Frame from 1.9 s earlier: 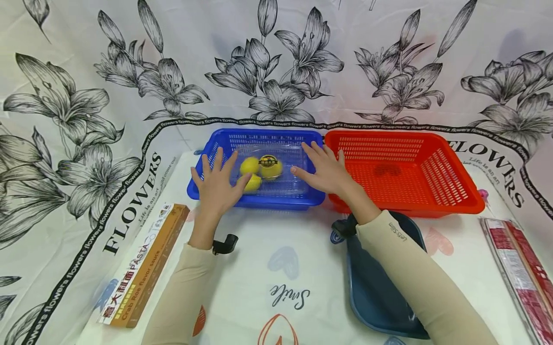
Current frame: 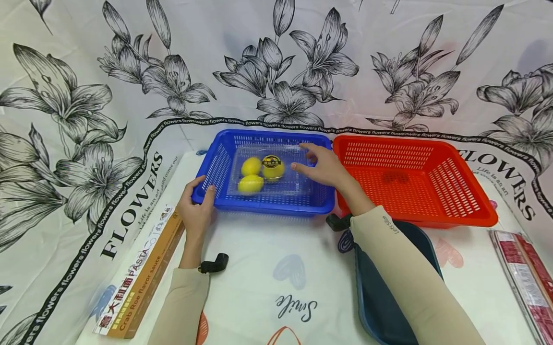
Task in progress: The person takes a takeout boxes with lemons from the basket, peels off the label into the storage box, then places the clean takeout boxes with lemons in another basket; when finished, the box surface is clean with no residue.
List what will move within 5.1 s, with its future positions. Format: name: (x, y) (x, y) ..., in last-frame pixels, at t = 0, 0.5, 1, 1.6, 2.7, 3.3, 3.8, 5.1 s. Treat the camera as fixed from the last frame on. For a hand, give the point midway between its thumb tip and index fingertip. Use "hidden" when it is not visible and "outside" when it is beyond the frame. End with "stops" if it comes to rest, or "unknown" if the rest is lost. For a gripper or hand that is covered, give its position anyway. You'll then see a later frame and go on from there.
clear plastic takeout box with lemons: (271, 172) (271, 171) (270, 171) (269, 171) (269, 171) (269, 169) (258, 168) (256, 166)
round black and gold label: (271, 162) (271, 162) (271, 162) (269, 160) (269, 160) (271, 159) (259, 160) (256, 158)
right hand: (290, 155) (292, 156) (291, 153) (271, 158) (260, 165) (289, 154) (283, 157) (279, 154)

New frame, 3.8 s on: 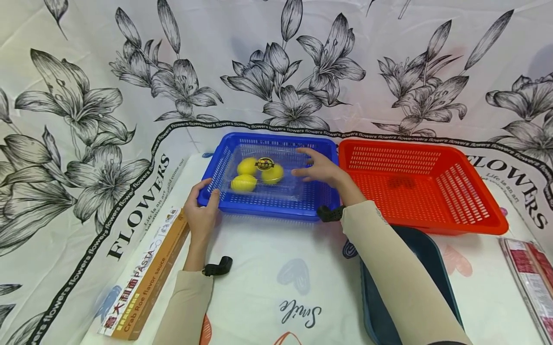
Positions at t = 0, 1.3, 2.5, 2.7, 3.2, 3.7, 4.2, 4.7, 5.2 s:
clear plastic takeout box with lemons: (264, 172) (262, 170) (268, 170) (270, 169) (273, 163) (281, 158) (303, 161) (309, 185) (301, 222)
round black and gold label: (264, 163) (262, 161) (265, 163) (268, 163) (272, 155) (281, 151) (306, 153) (314, 177) (302, 216)
right hand: (289, 161) (284, 158) (287, 156) (290, 156) (297, 150) (310, 147) (339, 152) (352, 177) (342, 215)

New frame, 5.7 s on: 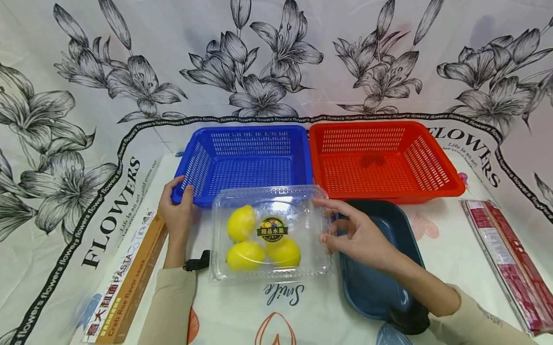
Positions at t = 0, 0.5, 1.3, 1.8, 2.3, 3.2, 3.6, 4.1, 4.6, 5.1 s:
clear plastic takeout box with lemons: (271, 233) (271, 245) stops
round black and gold label: (272, 229) (269, 242) stops
left hand: (178, 181) (178, 181) (178, 181) (178, 181) (174, 181) (235, 201) (251, 227) (249, 236) stops
right hand: (310, 222) (303, 234) (301, 232) (302, 236) (307, 233) (307, 202) (290, 210) (267, 225) (261, 234) (262, 238)

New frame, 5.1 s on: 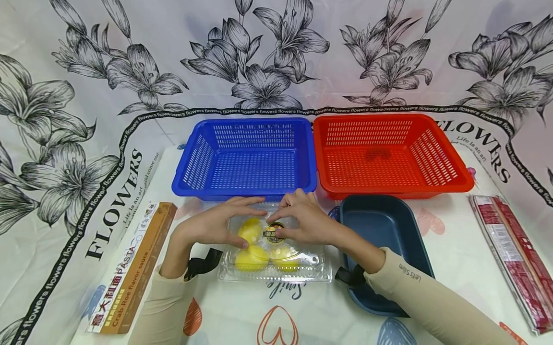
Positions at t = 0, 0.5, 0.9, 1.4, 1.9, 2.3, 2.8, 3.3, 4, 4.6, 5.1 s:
round black and gold label: (275, 233) (276, 233) (279, 233) (309, 217) (354, 214) (362, 231) stops
right hand: (265, 232) (267, 231) (269, 228) (304, 210) (350, 208) (355, 225) (354, 227) (356, 223) (417, 173) (443, 160) (445, 163)

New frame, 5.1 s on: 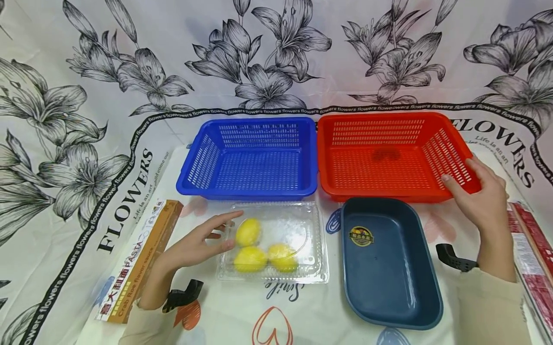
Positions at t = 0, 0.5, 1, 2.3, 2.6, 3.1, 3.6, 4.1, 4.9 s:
clear plastic takeout box with lemons: (274, 241) (273, 241) (274, 247) (281, 242) (298, 215) (332, 172) (369, 152) (385, 146) (400, 141)
left hand: (230, 229) (234, 225) (234, 224) (233, 212) (247, 189) (280, 154) (320, 130) (346, 125) (365, 122)

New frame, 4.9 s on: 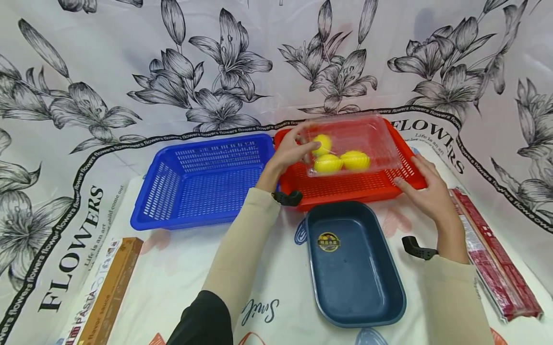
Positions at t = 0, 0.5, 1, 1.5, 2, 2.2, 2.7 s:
left hand: (315, 133) (316, 129) (316, 131) (319, 145) (320, 145) (320, 145) (320, 138)

